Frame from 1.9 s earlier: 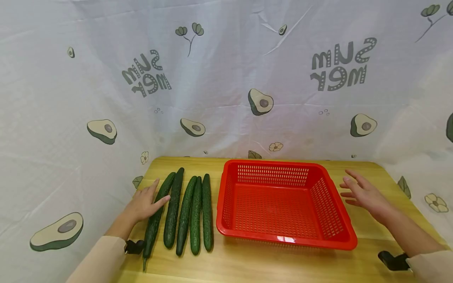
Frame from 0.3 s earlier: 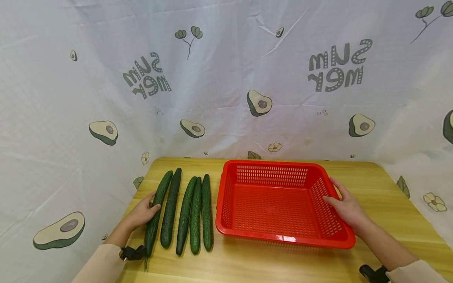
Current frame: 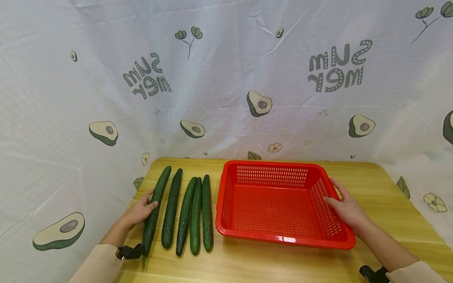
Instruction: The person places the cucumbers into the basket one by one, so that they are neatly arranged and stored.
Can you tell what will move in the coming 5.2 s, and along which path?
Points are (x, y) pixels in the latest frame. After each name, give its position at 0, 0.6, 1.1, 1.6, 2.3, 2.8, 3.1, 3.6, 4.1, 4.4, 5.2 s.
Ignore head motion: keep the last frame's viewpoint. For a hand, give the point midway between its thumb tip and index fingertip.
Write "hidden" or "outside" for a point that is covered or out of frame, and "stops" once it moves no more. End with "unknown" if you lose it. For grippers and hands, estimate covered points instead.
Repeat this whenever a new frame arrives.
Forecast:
long green cucumber with stem: (154, 209) (160, 197) (172, 186) (183, 191) (205, 188) (229, 184) (245, 183) (257, 184) (262, 185) stops
left hand: (162, 196) (171, 184) (187, 179) (200, 187) (220, 191) (241, 187) (256, 185) (270, 185) (278, 187) (281, 186) (278, 191)

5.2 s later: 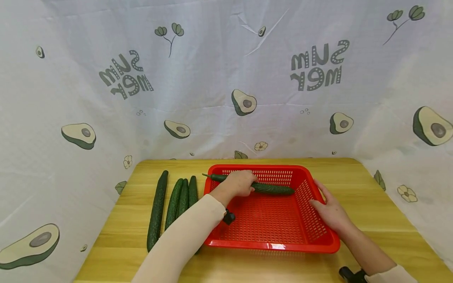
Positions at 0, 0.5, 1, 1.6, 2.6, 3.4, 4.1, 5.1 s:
thick dark green cucumber: (156, 211) (156, 211) (156, 211) (156, 211) (156, 211) (156, 211) (152, 209) (148, 206)
left hand: (265, 189) (265, 189) (267, 187) (262, 176) (192, 176) (163, 193) (168, 201) (160, 200)

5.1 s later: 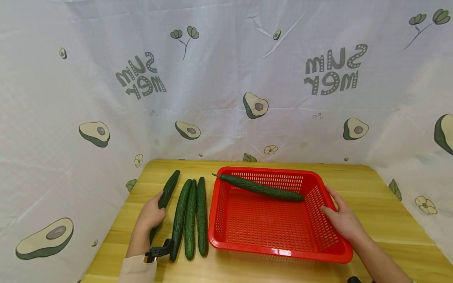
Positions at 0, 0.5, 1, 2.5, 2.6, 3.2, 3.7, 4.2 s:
thick dark green cucumber: (161, 206) (159, 201) (160, 197) (216, 186) (222, 185) (260, 185) (269, 192) (264, 197)
left hand: (169, 200) (168, 195) (167, 187) (231, 187) (236, 187) (270, 189) (281, 196) (277, 201)

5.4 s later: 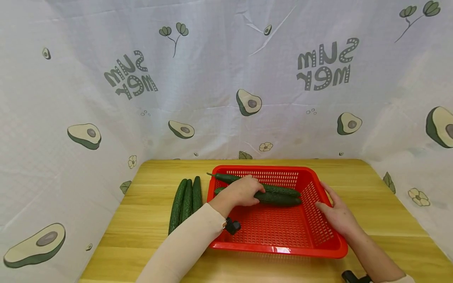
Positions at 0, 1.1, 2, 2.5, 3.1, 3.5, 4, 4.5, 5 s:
left hand: (271, 199) (273, 198) (270, 178) (245, 175) (202, 181) (189, 192) (187, 198) (184, 200) (179, 201)

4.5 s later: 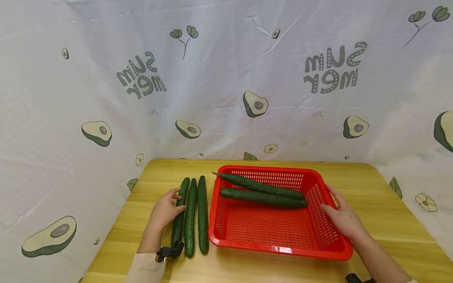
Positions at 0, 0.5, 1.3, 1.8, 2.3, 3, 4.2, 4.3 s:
slim curved green cucumber: (178, 217) (175, 215) (174, 216) (172, 212) (175, 205) (193, 205) (221, 203) (227, 203)
left hand: (190, 198) (185, 199) (187, 201) (182, 195) (186, 188) (211, 194) (246, 200) (251, 202)

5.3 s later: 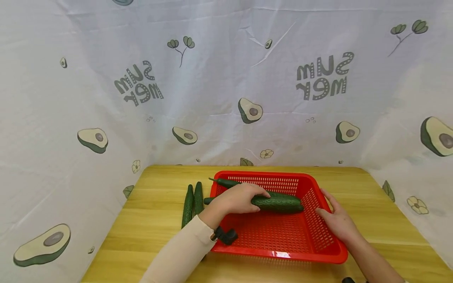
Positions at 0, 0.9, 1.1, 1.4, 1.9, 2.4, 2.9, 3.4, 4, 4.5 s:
slim curved green cucumber: (253, 203) (266, 207) (267, 210) (266, 212) (264, 212) (261, 215) stops
left hand: (274, 206) (286, 212) (286, 214) (285, 216) (283, 216) (279, 217) (280, 195) (253, 185) (195, 201) (194, 209)

